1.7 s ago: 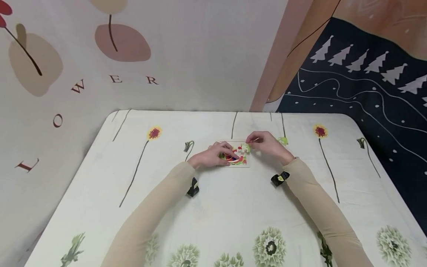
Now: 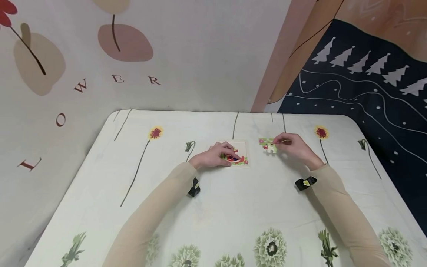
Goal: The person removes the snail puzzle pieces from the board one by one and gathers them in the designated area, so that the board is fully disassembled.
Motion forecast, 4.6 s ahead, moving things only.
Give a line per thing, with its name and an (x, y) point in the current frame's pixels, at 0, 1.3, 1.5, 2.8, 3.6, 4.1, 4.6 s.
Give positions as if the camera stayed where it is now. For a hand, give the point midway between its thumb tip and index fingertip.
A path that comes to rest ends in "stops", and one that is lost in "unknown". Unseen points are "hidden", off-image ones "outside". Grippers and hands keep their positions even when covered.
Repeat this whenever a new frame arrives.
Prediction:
pale green and white puzzle piece: (270, 149) (287, 151) (287, 151) (286, 151) (286, 150) hidden hidden
right hand: (269, 144) (285, 145) (284, 145) (283, 147) (281, 144) (266, 145) (249, 146)

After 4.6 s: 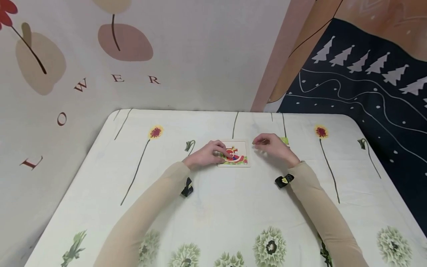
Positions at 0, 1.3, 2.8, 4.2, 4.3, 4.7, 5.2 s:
red, yellow and white puzzle piece: (234, 151) (233, 151) (234, 149) (255, 144) (257, 144) (264, 142) (272, 145)
right hand: (249, 145) (229, 148) (230, 145) (254, 139) (256, 139) (263, 137) (270, 140)

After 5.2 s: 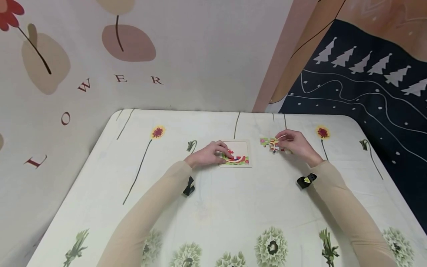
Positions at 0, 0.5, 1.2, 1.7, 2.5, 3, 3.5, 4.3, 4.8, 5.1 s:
left hand: (223, 161) (223, 161) (223, 161) (223, 161) (223, 160) (214, 161) stops
right hand: (271, 141) (273, 143) (273, 146) (272, 146) (273, 142) (256, 143) (240, 145) (225, 149) stops

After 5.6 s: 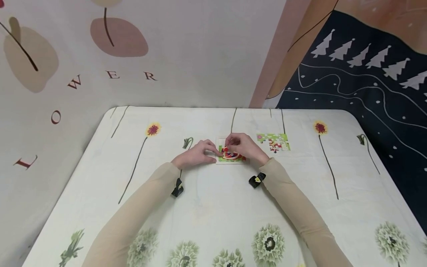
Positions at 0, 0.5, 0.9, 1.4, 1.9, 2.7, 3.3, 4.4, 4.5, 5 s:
green puzzle piece with red snail head: (224, 149) (226, 149) (230, 148) (236, 149) (245, 147) (256, 145) (263, 145) stops
right hand: (221, 147) (222, 147) (227, 146) (233, 146) (242, 144) (253, 141) (260, 142) stops

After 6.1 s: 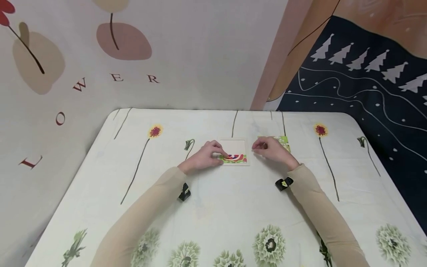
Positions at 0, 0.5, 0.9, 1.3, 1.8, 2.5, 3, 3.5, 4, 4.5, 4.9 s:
red and green corner puzzle piece: (243, 158) (243, 158) (243, 158) (243, 157) (243, 156) (253, 155) (262, 155) (276, 154) (285, 155) (289, 156) (288, 156)
right hand: (248, 149) (239, 152) (238, 153) (238, 153) (238, 154) (250, 151) (258, 150) (272, 149) (282, 151) stops

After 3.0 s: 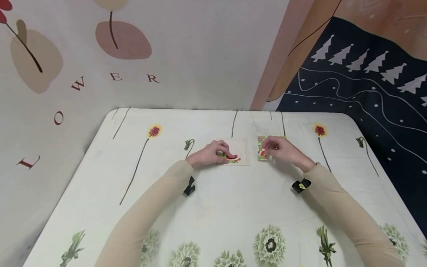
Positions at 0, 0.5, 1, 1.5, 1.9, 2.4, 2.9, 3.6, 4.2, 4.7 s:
red and green corner puzzle piece: (262, 155) (276, 154) (285, 155) (288, 157) (288, 157) (288, 157) (289, 157) (289, 158) hidden hidden
right hand: (258, 151) (272, 150) (282, 151) (284, 151) (282, 153) (282, 153) (282, 153) (283, 154) (266, 149) (249, 151)

